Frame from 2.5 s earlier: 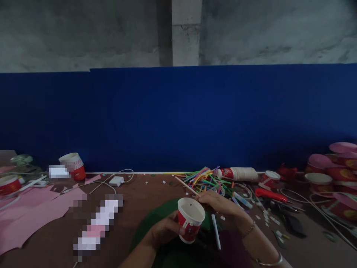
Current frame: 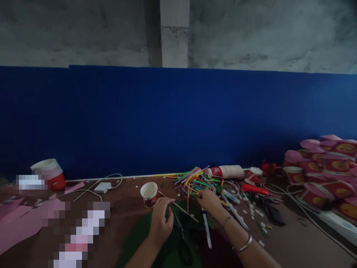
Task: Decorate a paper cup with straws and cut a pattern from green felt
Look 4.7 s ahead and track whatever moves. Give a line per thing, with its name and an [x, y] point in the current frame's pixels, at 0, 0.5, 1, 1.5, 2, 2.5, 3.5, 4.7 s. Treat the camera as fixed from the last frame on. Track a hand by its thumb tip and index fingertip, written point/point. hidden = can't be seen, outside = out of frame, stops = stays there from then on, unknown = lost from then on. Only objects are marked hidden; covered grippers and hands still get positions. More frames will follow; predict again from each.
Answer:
bunch of green and orange straws: hidden hidden [183, 214] [174, 219] [169, 225] [170, 232] [177, 235] [178, 230]
left hand: [169, 209]/[175, 202] [171, 206]/[175, 200] [178, 203]/[180, 198] [170, 199]/[170, 198] [169, 199]/[170, 200] [178, 208]/[181, 211] [183, 207]/[182, 214] [185, 207]/[185, 216]

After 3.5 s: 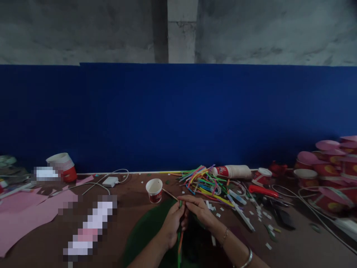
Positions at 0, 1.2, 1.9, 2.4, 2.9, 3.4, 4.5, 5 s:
bunch of green and orange straws: [181, 231] [182, 226] [180, 225] [180, 225] [179, 224] [180, 220] [182, 216] [181, 214]
small clear tape roll: hidden hidden [210, 190] [210, 190] [210, 190] [210, 190] [209, 182] [207, 181]
large thin tape ring: [237, 188] [237, 188] [226, 186] [223, 185] [225, 184] [218, 184] hidden hidden
left hand: [187, 203]/[186, 210] [189, 204]/[189, 213] [187, 203]/[186, 210] [186, 204]/[185, 210] [185, 202]/[185, 209] [185, 197]/[184, 203] [186, 196]/[186, 201] [184, 193]/[184, 198]
right hand: [185, 203]/[179, 199] [193, 187]/[187, 193] [221, 185]/[219, 186] [224, 190]/[223, 190] [224, 175]/[224, 181] [214, 184]/[214, 185] [206, 188]/[206, 191] [208, 179]/[204, 180]

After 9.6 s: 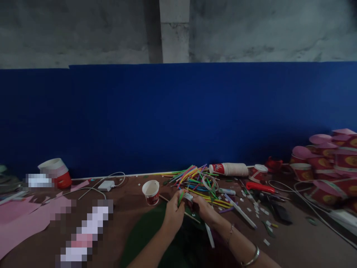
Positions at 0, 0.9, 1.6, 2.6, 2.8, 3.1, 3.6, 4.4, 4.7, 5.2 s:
bunch of green and orange straws: [180, 202] [179, 202] [174, 201] [172, 200] [175, 207] [174, 219] [177, 217] stops
left hand: [185, 201]/[188, 190] [184, 201]/[189, 192] [181, 196]/[182, 186] [183, 194]/[182, 189] [184, 197]/[185, 191] [183, 200]/[183, 201] stops

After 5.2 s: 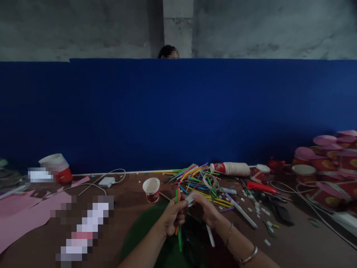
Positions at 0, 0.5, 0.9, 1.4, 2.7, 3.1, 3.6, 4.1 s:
right hand: [192, 196]/[193, 201] [189, 198]/[187, 192] [194, 199]/[188, 188] [196, 202]/[185, 190] [195, 203]/[186, 192] [192, 199]/[187, 196] [193, 199]/[187, 192] [195, 202]/[189, 190]

